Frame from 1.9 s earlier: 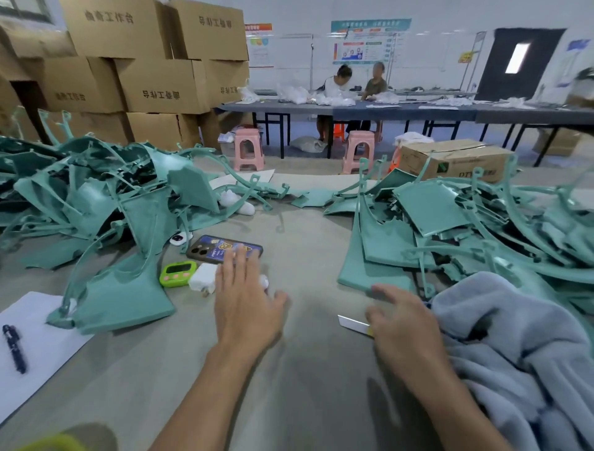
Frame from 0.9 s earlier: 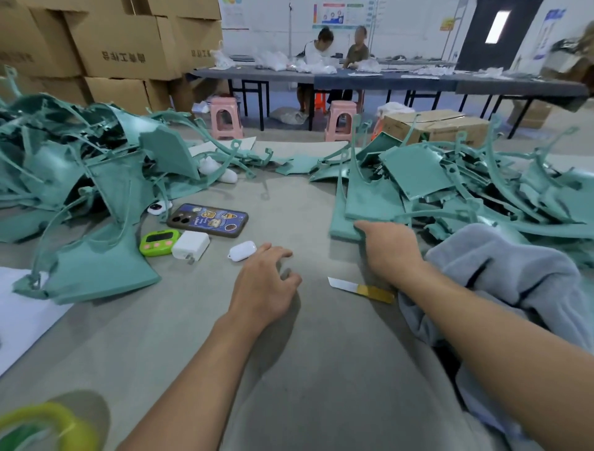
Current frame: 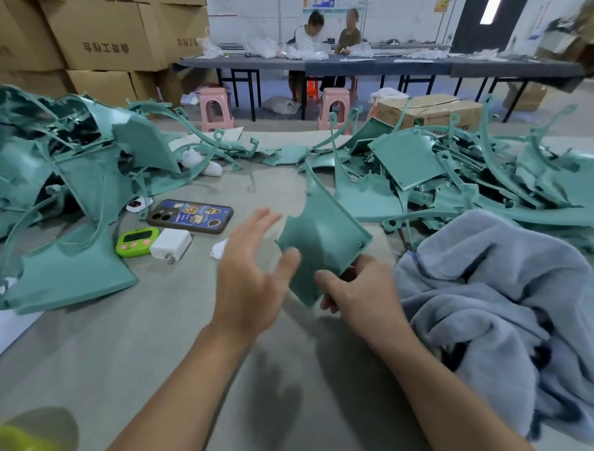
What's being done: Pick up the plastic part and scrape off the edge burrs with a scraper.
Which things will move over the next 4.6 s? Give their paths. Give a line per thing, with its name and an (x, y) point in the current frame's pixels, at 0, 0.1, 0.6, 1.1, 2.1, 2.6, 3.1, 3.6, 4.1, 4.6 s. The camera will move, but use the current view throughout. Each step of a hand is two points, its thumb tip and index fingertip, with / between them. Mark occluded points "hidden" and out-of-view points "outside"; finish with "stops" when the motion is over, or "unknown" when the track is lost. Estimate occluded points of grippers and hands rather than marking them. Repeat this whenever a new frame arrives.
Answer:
teal plastic part with a long curved arm: (322, 240) (315, 239) (255, 222) (270, 242) (275, 239) (270, 237) (258, 247) (267, 278) (269, 280) (264, 274)
scraper blade with yellow handle: (349, 286) (349, 286) (348, 287) (355, 243) (371, 236) (385, 233) (381, 223) (370, 236) (381, 234) (342, 248)
left hand: (291, 248)/(280, 215) (330, 281)/(320, 225) (248, 233)/(250, 239) (246, 259)/(268, 231) (253, 257)/(269, 230) (256, 252)/(267, 230) (245, 238)/(243, 239) (254, 267)/(262, 265) stops
right hand: (318, 279)/(322, 284) (314, 296)/(303, 280) (348, 286)/(359, 286) (366, 240)/(359, 266) (375, 239)/(368, 254) (388, 240)/(377, 248) (389, 232)/(380, 242) (376, 238)/(370, 249) (388, 234)/(384, 244) (349, 252)/(345, 258)

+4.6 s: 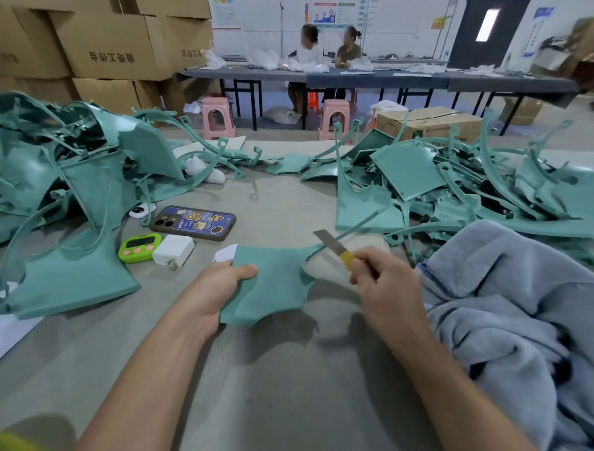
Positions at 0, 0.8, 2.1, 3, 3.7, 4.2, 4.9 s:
teal plastic part with a long curved arm: (267, 281) (267, 279) (269, 288) (270, 288) (256, 270) stops
scraper blade with yellow handle: (345, 256) (331, 278) (325, 295) (322, 286) (338, 263) (320, 281) (318, 283)
left hand: (256, 271)/(263, 270) (254, 266)/(263, 259) (260, 274)/(269, 269) (259, 274)/(266, 268) (242, 262)/(250, 263) stops
right hand: (352, 259)/(348, 265) (343, 277)/(331, 274) (334, 292)/(319, 286) (331, 293)/(319, 289) (344, 274)/(336, 273) (327, 286)/(318, 292) (328, 285)/(319, 291)

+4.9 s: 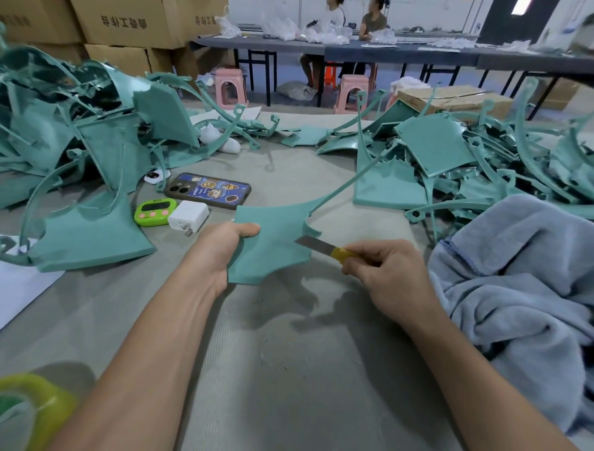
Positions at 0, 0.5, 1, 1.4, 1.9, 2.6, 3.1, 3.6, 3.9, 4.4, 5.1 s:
teal plastic part with a long curved arm: (271, 240) (306, 240) (308, 260) (285, 228) (297, 242) (296, 248) (294, 243) (303, 251) (298, 238) (292, 228) (281, 226)
scraper blade with yellow handle: (336, 253) (356, 232) (354, 237) (347, 244) (343, 245) (339, 254) (359, 230) (336, 251) (361, 232) (370, 225) (345, 241)
left hand: (258, 233)/(263, 233) (293, 245)/(297, 227) (302, 234)/(298, 223) (268, 217)/(271, 223) (285, 229)/(289, 237) (281, 231)/(288, 239) (279, 228)/(284, 235) (285, 228)/(291, 238) (272, 226)/(278, 231) (284, 223)/(290, 216) (273, 219)/(283, 218)
right hand: (345, 256)/(337, 261) (351, 242)/(348, 236) (349, 245)/(343, 238) (351, 253)/(343, 249) (347, 254)/(339, 251) (343, 260)/(338, 257) (360, 239)/(355, 234) (339, 260)/(334, 258) (353, 242)/(350, 241) (362, 236)/(359, 233) (348, 255)/(338, 246)

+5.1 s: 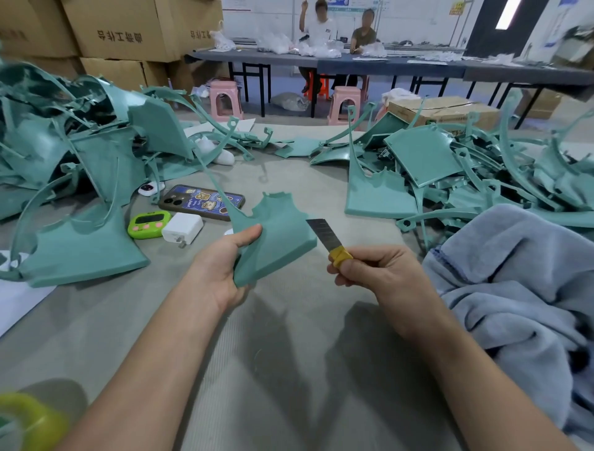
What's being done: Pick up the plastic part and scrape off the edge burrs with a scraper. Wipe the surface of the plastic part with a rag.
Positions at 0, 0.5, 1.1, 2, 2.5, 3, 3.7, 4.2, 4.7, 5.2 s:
teal plastic part with a long curved arm: (275, 237) (283, 242) (282, 247) (272, 193) (299, 228) (251, 211) (266, 218) (277, 219) (286, 243) (283, 252)
scraper blade with yellow handle: (337, 252) (348, 242) (359, 240) (356, 236) (345, 234) (375, 243) (340, 286) stops
gray-blue rag: (515, 299) (515, 299) (515, 299) (515, 299) (515, 299) (515, 299) (535, 305) (520, 268) (455, 300) (458, 302)
left hand: (266, 231)/(276, 230) (275, 238)/(284, 238) (269, 239)/(277, 236) (258, 223)/(266, 207) (274, 249)/(296, 214) (243, 220)/(238, 212) (254, 222)/(261, 211) (268, 225)/(273, 214) (267, 214)/(288, 223) (262, 223)/(276, 237)
right hand: (341, 265)/(331, 256) (348, 255)/(341, 250) (360, 253)/(355, 248) (350, 250)/(346, 243) (347, 244)/(343, 259) (375, 248)/(373, 271) (443, 278)/(461, 252) (445, 186)/(436, 179) (283, 248)/(274, 238) (294, 250)/(282, 205)

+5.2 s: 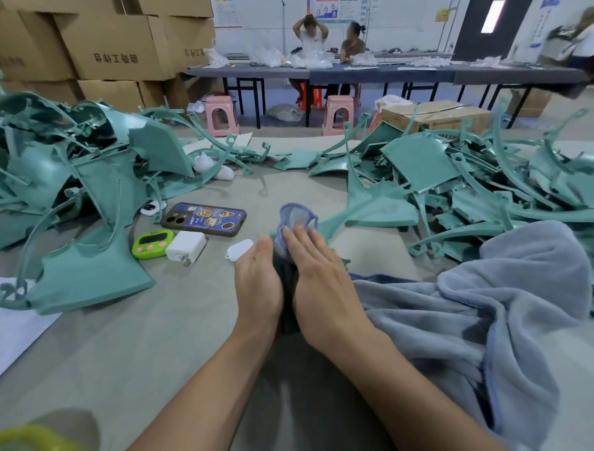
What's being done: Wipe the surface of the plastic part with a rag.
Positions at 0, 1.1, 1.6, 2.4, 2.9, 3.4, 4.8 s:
teal plastic part with a long curved arm: (288, 267) (284, 257) (306, 249) (314, 278) (236, 251) (303, 245) (309, 277)
gray-blue rag: (464, 312) (471, 314) (487, 297) (470, 298) (432, 312) (462, 311) (473, 307)
left hand: (266, 239)/(280, 252) (260, 231)/(268, 260) (291, 239)/(285, 265) (319, 249)/(324, 255) (271, 231)/(288, 226) (285, 216)/(314, 222) (275, 299)/(308, 277)
right hand: (299, 264)/(284, 220) (306, 264)/(300, 223) (396, 236)/(397, 225) (333, 234)/(309, 240) (269, 312)/(255, 272) (294, 272)/(294, 260) (347, 244)/(358, 227)

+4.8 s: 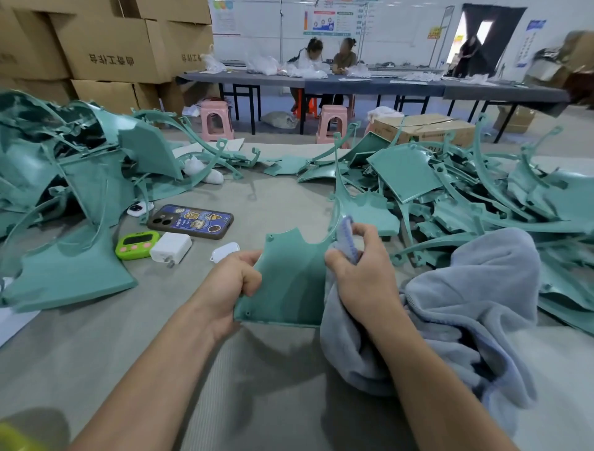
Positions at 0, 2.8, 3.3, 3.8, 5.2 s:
teal plastic part with a long curved arm: (290, 281) (272, 253) (280, 242) (252, 230) (284, 252)
gray-blue rag: (441, 312) (453, 310) (447, 312) (450, 300) (438, 305)
left hand: (255, 302)/(288, 281) (269, 273)/(271, 236) (292, 263)/(286, 237) (256, 243)/(260, 229) (268, 242)/(276, 241)
right hand: (329, 250)/(340, 233) (383, 241)/(378, 240) (347, 254)/(338, 262) (390, 226)/(390, 238) (331, 273)/(334, 237)

